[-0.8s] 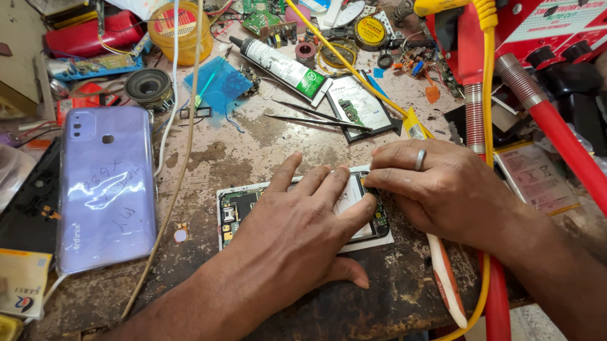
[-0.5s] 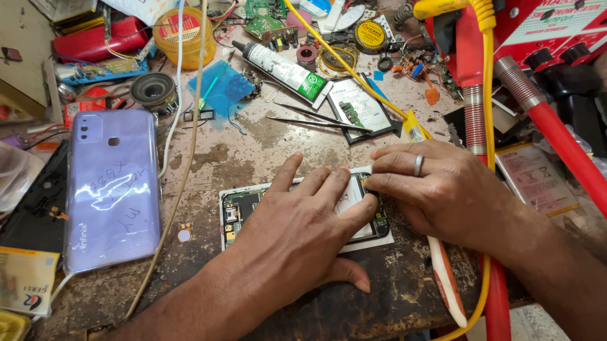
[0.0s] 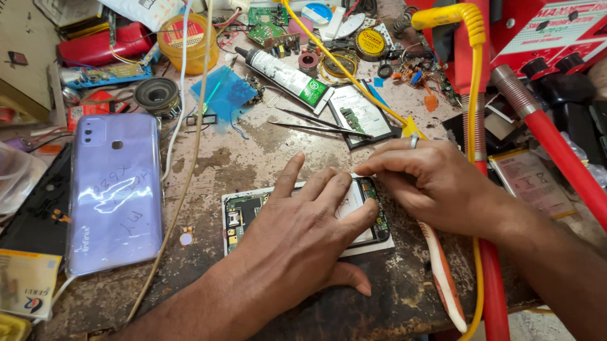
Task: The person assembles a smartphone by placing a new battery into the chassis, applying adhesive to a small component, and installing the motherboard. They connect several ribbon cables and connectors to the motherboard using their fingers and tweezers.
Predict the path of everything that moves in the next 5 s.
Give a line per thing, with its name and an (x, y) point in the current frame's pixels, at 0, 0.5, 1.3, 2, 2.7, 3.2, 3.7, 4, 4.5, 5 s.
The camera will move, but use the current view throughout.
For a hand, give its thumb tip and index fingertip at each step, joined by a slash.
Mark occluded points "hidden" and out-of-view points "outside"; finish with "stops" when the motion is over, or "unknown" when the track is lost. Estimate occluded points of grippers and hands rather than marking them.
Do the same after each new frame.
black metal tweezers: (324, 126) (324, 126) (346, 89) (334, 111) (318, 131) (321, 133) (317, 130) (319, 130) (318, 133) (323, 127)
left hand: (371, 293)/(368, 205) (366, 293)/(366, 208) (246, 194)/(248, 183) (254, 179)/(248, 179) (251, 178)/(247, 176) (251, 177)/(249, 177) (253, 179)/(249, 181) (252, 180)/(249, 183) (255, 178)/(255, 178) (257, 178)/(258, 178)
right hand: (381, 179)/(361, 169) (378, 184)/(362, 173) (347, 103)/(352, 80) (311, 142)/(310, 130) (300, 155)/(300, 151) (305, 155)/(305, 151) (302, 152)/(300, 151) (304, 151)/(302, 152) (297, 159)/(296, 155) (307, 145)/(299, 150)

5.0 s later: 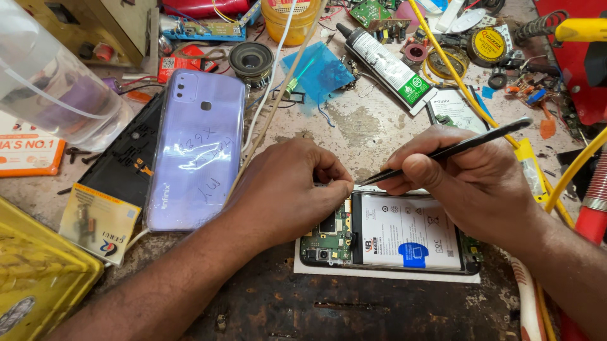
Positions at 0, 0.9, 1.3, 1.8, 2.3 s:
black metal tweezers: (444, 152) (442, 161) (442, 164) (466, 153) (468, 156)
right hand: (413, 166)/(397, 167) (406, 175)/(394, 175) (404, 180)/(395, 176) (429, 167)/(413, 167) (415, 190)/(416, 171)

